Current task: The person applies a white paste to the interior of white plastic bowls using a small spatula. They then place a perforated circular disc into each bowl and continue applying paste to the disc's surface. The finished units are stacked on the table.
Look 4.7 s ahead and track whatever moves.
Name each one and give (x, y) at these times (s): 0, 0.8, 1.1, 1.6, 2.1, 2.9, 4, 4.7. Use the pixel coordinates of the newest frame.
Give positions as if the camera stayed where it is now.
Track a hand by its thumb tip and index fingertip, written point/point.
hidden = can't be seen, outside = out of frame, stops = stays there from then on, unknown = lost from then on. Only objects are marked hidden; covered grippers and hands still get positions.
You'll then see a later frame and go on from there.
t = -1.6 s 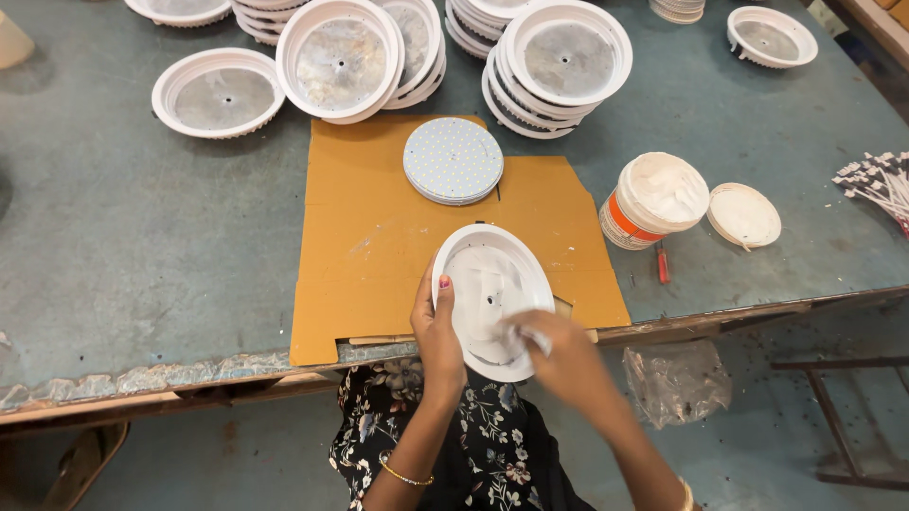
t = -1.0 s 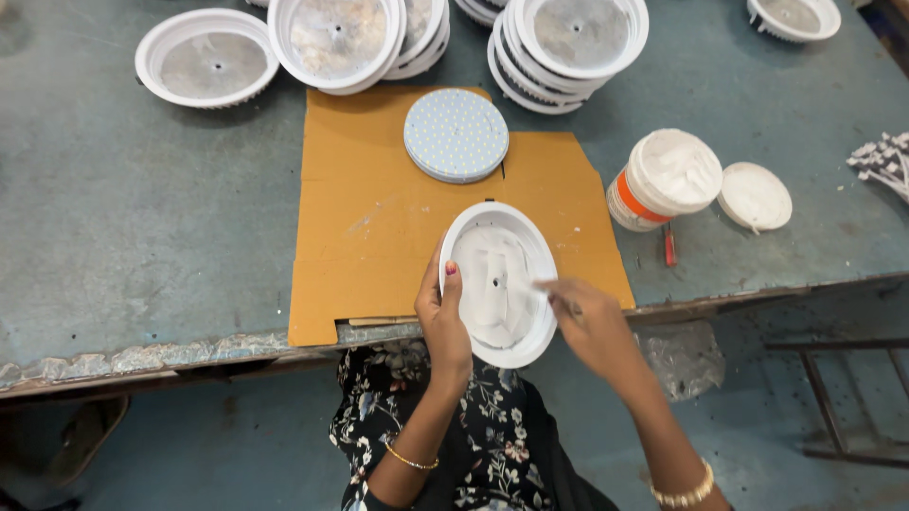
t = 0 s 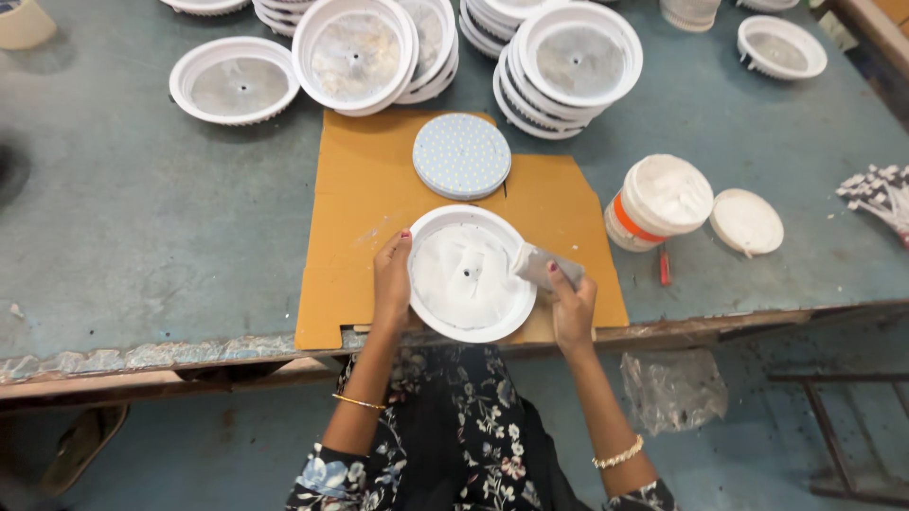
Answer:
small metal spatula: (545, 267) (564, 261) (567, 263) (563, 262) (548, 235) (490, 230) (516, 289) (683, 167)
perforated circular LED disc: (462, 153) (489, 150) (487, 138) (436, 237) (335, 239) (350, 265) (512, 281) (497, 286)
left hand: (407, 233)/(418, 231) (532, 166)/(488, 105) (535, 140)/(485, 75) (353, 219)/(414, 189) (268, 241)/(307, 193) (265, 247)/(347, 206) (451, 266)/(486, 248) (419, 268)/(457, 244)
right hand: (556, 264)/(552, 257) (574, 260)/(563, 254) (576, 260)/(563, 256) (575, 258)/(568, 248) (561, 231)/(549, 218) (504, 225)/(495, 216) (526, 309)/(514, 271) (686, 173)/(678, 157)

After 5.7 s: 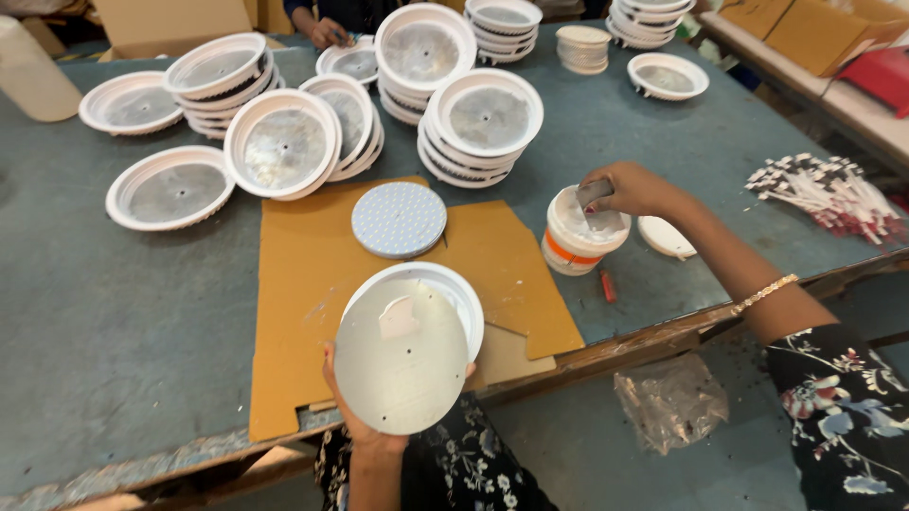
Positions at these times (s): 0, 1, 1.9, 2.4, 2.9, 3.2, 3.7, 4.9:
small metal spatula: (595, 194) (602, 195) (445, 315) (467, 292) (460, 325) (446, 390) (464, 335) (478, 382)
perforated circular LED disc: (402, 355) (402, 354) (426, 344) (437, 348) (443, 355) (441, 362) (438, 381) (416, 346)
left hand: (325, 349)/(374, 311) (327, 348)/(372, 314) (359, 349)/(408, 305) (385, 356)/(434, 316) (407, 353)/(436, 322) (390, 350)/(443, 326) (366, 355)/(437, 325) (368, 358)/(411, 316)
right hand: (592, 212)/(584, 189) (609, 201)/(614, 182) (459, 335)/(435, 298) (471, 304)/(467, 298) (447, 338)/(443, 319) (447, 391)/(419, 368) (467, 338)/(442, 323) (469, 386)/(457, 365)

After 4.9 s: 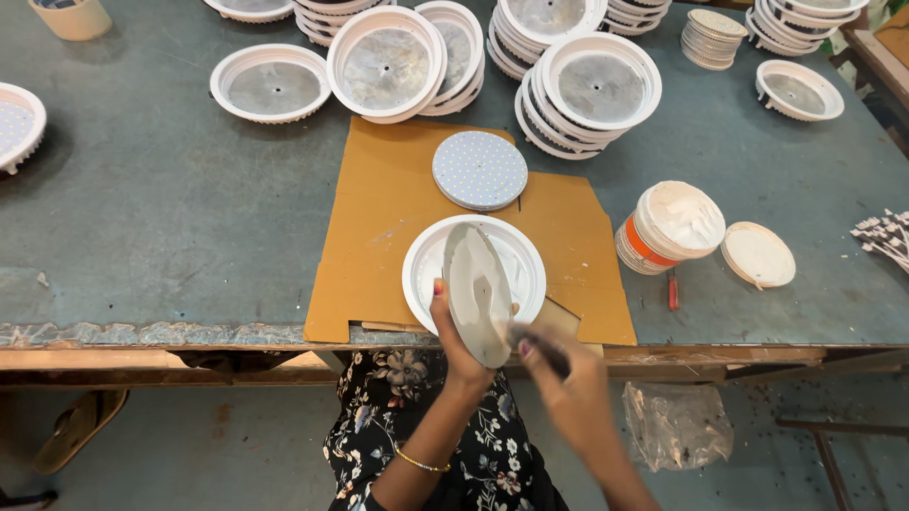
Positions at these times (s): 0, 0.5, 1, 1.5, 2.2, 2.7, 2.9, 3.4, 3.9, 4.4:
small metal spatula: (537, 345) (534, 338) (524, 334) (532, 327) (527, 325) (554, 358) (543, 335) (519, 339) (485, 327) (521, 290)
perforated circular LED disc: (477, 295) (475, 295) (480, 315) (481, 311) (495, 322) (487, 313) (480, 309) (479, 302) (471, 302) (485, 309)
left hand: (432, 294)/(477, 267) (425, 294)/(471, 267) (442, 330)/(464, 289) (425, 306)/(474, 277) (438, 292)/(490, 277) (427, 286)/(479, 269) (424, 295)/(471, 271) (450, 307)/(464, 258) (423, 293)/(470, 281) (433, 295)/(484, 280)
right hand: (528, 346)/(519, 324) (523, 337)/(515, 318) (522, 334)/(515, 315) (530, 324)/(520, 305) (529, 342)/(506, 316) (552, 377)/(523, 348) (537, 339)/(536, 326) (503, 344)/(508, 343) (494, 333)/(468, 306) (519, 300)/(503, 281)

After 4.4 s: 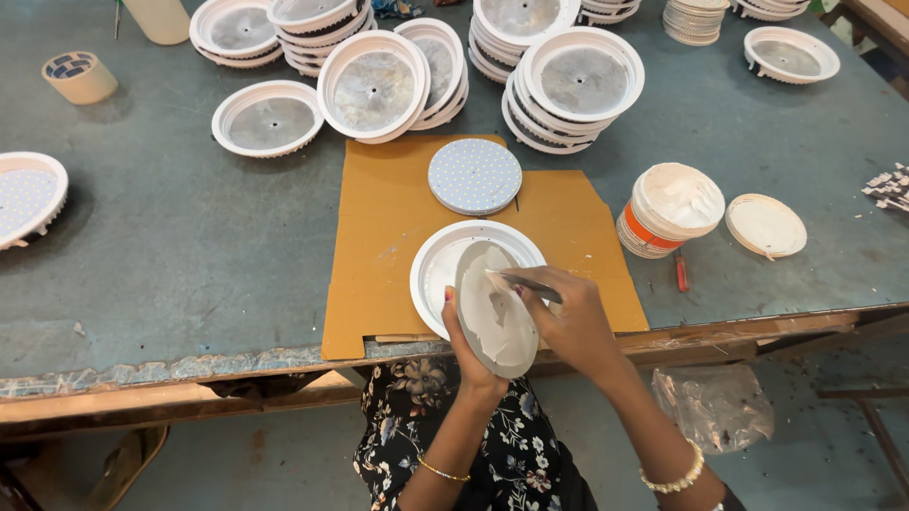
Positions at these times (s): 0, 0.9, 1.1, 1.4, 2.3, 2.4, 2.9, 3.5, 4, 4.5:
white round plastic bowl housing: (477, 281) (477, 281) (477, 281) (477, 281) (477, 281) (477, 281) (487, 276) (488, 276) (491, 276) (451, 268)
small metal spatula: (527, 285) (523, 318) (506, 260) (498, 324) (603, 249) (603, 249) (602, 249) (602, 248) (604, 249) (612, 246)
perforated circular LED disc: (496, 308) (488, 308) (495, 314) (483, 311) (491, 280) (492, 279) (488, 277) (489, 278) (491, 278) (452, 269)
left hand: (444, 300)/(492, 280) (433, 303)/(480, 274) (440, 306)/(485, 277) (425, 298)/(474, 275) (512, 288)/(504, 249) (477, 272)/(458, 238) (463, 287)/(431, 266) (462, 289)/(444, 269) (465, 289)/(446, 268) (415, 288)/(401, 272)
right hand: (526, 295)/(509, 278) (517, 319)/(505, 302) (506, 266)/(497, 250) (512, 327)/(489, 301) (599, 252)/(601, 244) (600, 251)/(601, 243) (598, 250)/(601, 243) (599, 250)/(600, 243) (601, 250)/(603, 243) (608, 249)/(614, 238)

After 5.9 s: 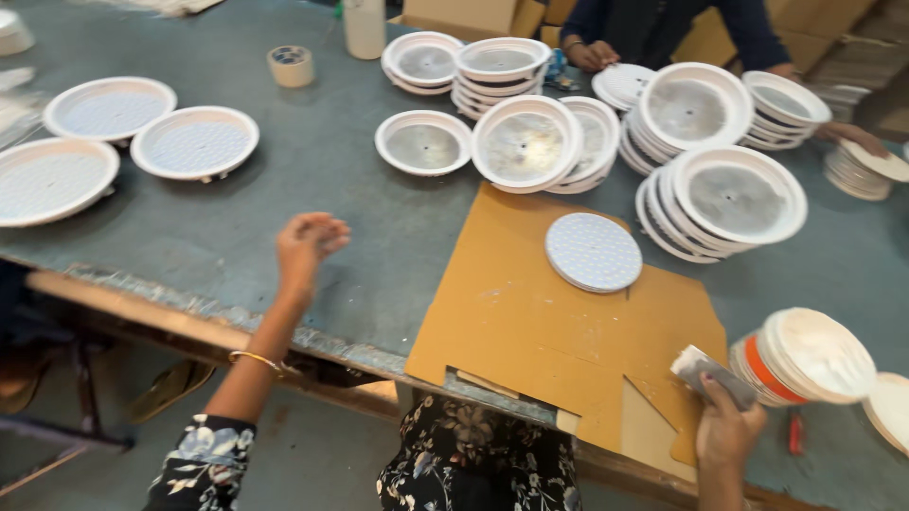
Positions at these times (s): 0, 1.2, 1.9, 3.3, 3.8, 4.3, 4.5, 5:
small metal spatula: (712, 378) (690, 377) (886, 320) (803, 341) (806, 340) (827, 323) (715, 320) (578, 341)
white round plastic bowl housing: (423, 143) (386, 195) (537, 361) (540, 356) (541, 358) (545, 355) (556, 357) (560, 357)
left hand: (323, 219)/(327, 214) (365, 212)/(356, 202) (497, 338)/(502, 316) (500, 328)/(499, 302) (503, 328)/(501, 303) (517, 313)/(520, 319) (526, 311)/(537, 316) (518, 297)/(541, 309)
right hand: (709, 381)/(725, 370) (688, 378)/(689, 372) (883, 337)/(891, 316) (791, 343)/(806, 325) (805, 345)/(832, 333) (826, 323)/(834, 314) (728, 326)/(722, 313) (593, 380)/(578, 343)

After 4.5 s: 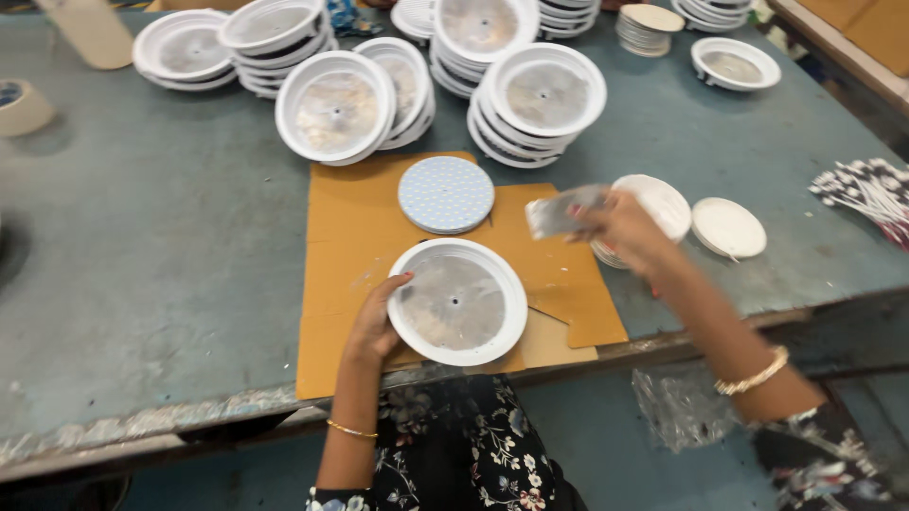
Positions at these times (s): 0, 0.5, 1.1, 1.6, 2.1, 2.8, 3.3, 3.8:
small metal spatula: (564, 212) (463, 281) (484, 314) (459, 304) (434, 294) (463, 268) (488, 266) (486, 278)
white round plastic bowl housing: (456, 301) (458, 298) (458, 301) (456, 303) (456, 301) (453, 305) (465, 323) (484, 314)
left hand: (406, 275)/(422, 274) (395, 264)/(424, 265) (402, 269)/(423, 267) (401, 276)/(420, 270) (400, 274)/(417, 268) (393, 282)/(414, 272) (431, 310)/(408, 278) (455, 271)/(449, 247)
right hand: (574, 212)/(567, 203) (488, 309)/(463, 283) (506, 332)/(482, 315) (463, 327)/(459, 318) (442, 312)/(432, 291) (462, 281)/(465, 265) (480, 269)/(484, 266) (476, 288)/(472, 274)

